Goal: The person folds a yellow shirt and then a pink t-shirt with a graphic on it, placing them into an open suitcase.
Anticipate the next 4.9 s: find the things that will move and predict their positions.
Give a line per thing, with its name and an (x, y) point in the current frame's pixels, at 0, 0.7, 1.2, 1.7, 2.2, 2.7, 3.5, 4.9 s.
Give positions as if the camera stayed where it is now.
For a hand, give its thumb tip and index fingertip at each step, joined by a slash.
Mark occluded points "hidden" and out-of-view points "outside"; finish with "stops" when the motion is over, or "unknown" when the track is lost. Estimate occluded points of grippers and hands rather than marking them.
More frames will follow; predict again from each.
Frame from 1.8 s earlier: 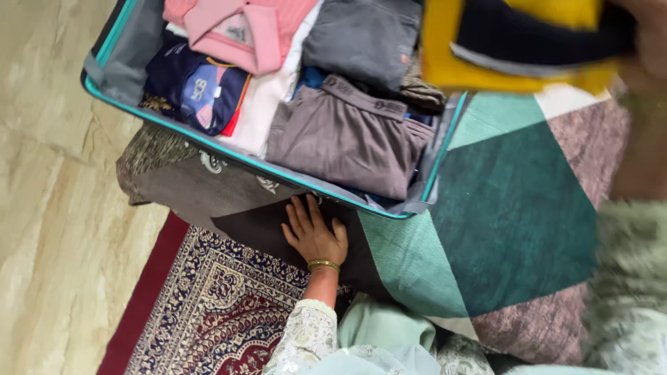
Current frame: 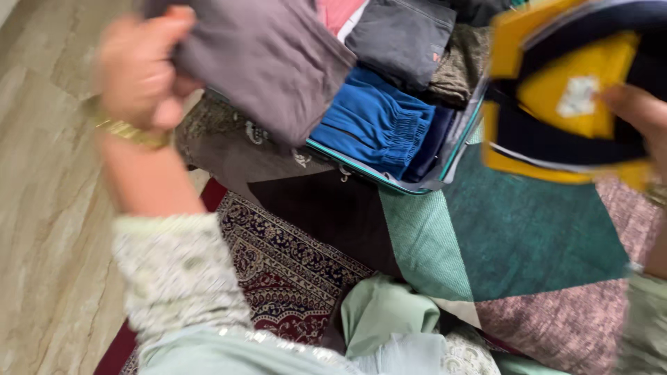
yellow polo shirt with navy collar: (573, 94) (381, 117) (373, 127) stops
folded mauve-grey shorts: (261, 57) (218, 187) (401, 283) (444, 263) (380, 56) (257, 61) (263, 71) (249, 70)
left hand: (179, 18)/(192, 11) (160, 207)/(172, 182) (359, 305)/(389, 288) (323, 203)/(328, 189) (331, 201)/(306, 180) (330, 201)/(307, 177) (327, 199)/(305, 176) (320, 202)/(300, 179)
right hand: (587, 80)/(620, 14) (406, 130)/(427, 111) (449, 300)/(413, 205) (472, 280)/(454, 247) (388, 61)/(399, 10) (239, 105)/(230, 78) (269, 117)/(241, 101) (265, 123)/(244, 83)

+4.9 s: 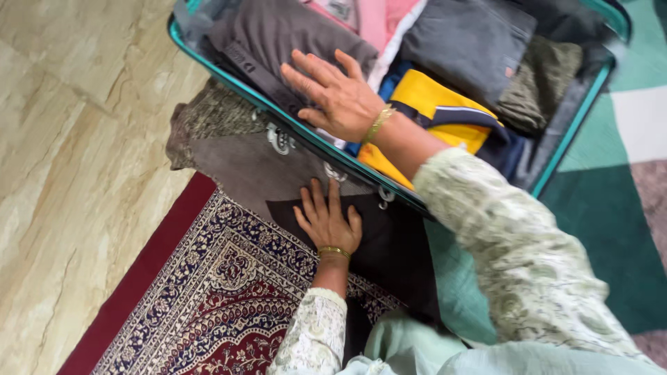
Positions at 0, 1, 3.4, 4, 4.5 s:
left hand: (352, 207)/(332, 179) (480, 327)/(477, 277) (479, 333)/(491, 276) outside outside
right hand: (306, 116)/(287, 65) (523, 344)/(557, 318) outside outside outside

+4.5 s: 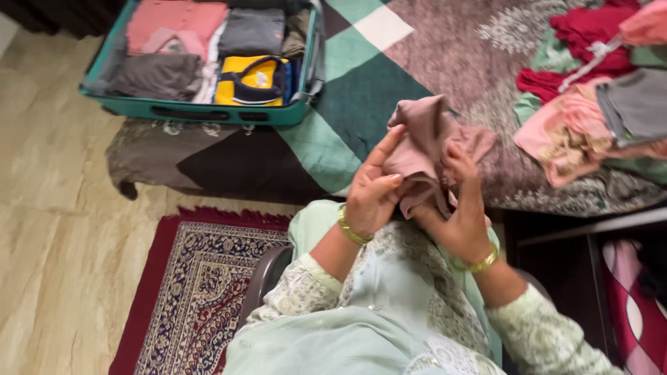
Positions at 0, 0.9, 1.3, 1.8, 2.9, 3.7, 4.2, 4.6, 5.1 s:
pink surf graphic t-shirt: (429, 151) (438, 199) (465, 179) (496, 148) outside (415, 75) (413, 76) (416, 78) (422, 88)
left hand: (396, 178)/(400, 131) (437, 244)/(451, 200) (388, 156)/(382, 139) (341, 110)/(345, 98) unknown
right hand: (425, 198)/(451, 157) (470, 214)/(459, 213) (532, 155)/(527, 142) outside outside/(601, 3) (485, 155)/(483, 136) (505, 150)/(503, 143) (500, 162)/(500, 153) (504, 162)/(501, 156)

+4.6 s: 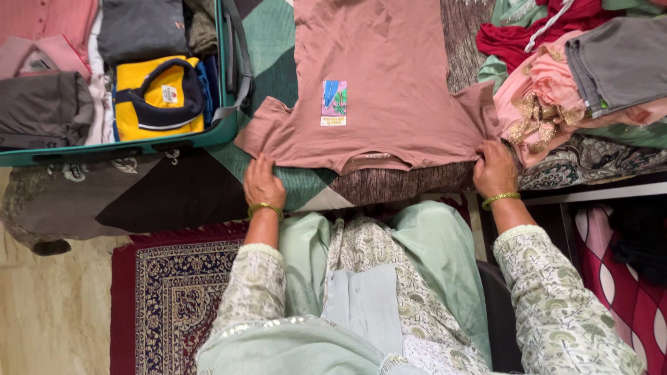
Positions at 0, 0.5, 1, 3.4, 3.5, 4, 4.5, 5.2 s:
pink surf graphic t-shirt: (370, 85) (378, 93) (446, 155) outside (399, 11) (375, 79) (372, 82) (381, 77)
left hand: (273, 177)/(272, 161) (300, 180)/(304, 156) (399, 236)/(402, 232) outside (278, 57)/(271, 57) (266, 153)/(259, 145) (270, 145)/(255, 144) (340, 166)/(344, 146)
right hand: (480, 160)/(479, 150) (484, 158)/(480, 150) (607, 40)/(591, 32) outside (539, 38)/(532, 40) (495, 124)/(503, 113) (475, 104)/(483, 104) (424, 160)/(419, 144)

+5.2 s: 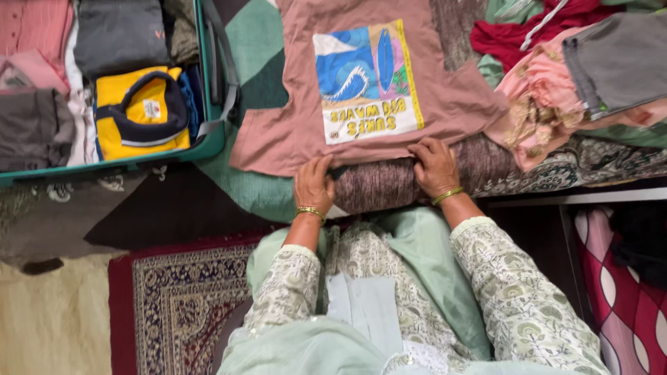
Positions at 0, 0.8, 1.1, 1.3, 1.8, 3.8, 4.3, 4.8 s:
pink surf graphic t-shirt: (365, 81) (352, 97) stops
left hand: (328, 179)/(330, 158) (347, 123)/(339, 103) (339, 139)/(327, 114) (315, 140)/(291, 119) (287, 138)/(265, 116) (272, 42)/(258, 47) (319, 52)/(301, 37) (272, 51)/(254, 41)
right hand: (415, 167)/(409, 150) (350, 114)/(348, 99) (341, 131)/(349, 104) (341, 136)/(351, 106) (420, 107)/(435, 82) (390, 26)/(396, 15) unknown

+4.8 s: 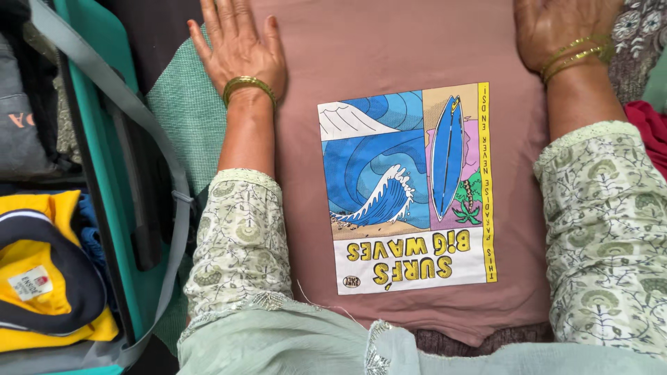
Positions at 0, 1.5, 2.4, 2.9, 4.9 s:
pink surf graphic t-shirt: (406, 161) (406, 161) (406, 161) (406, 161) (456, 186)
left hand: (268, 18)/outside (397, 236)/(376, 199) (286, 295)/(244, 277) (393, 353)/(388, 312) unknown

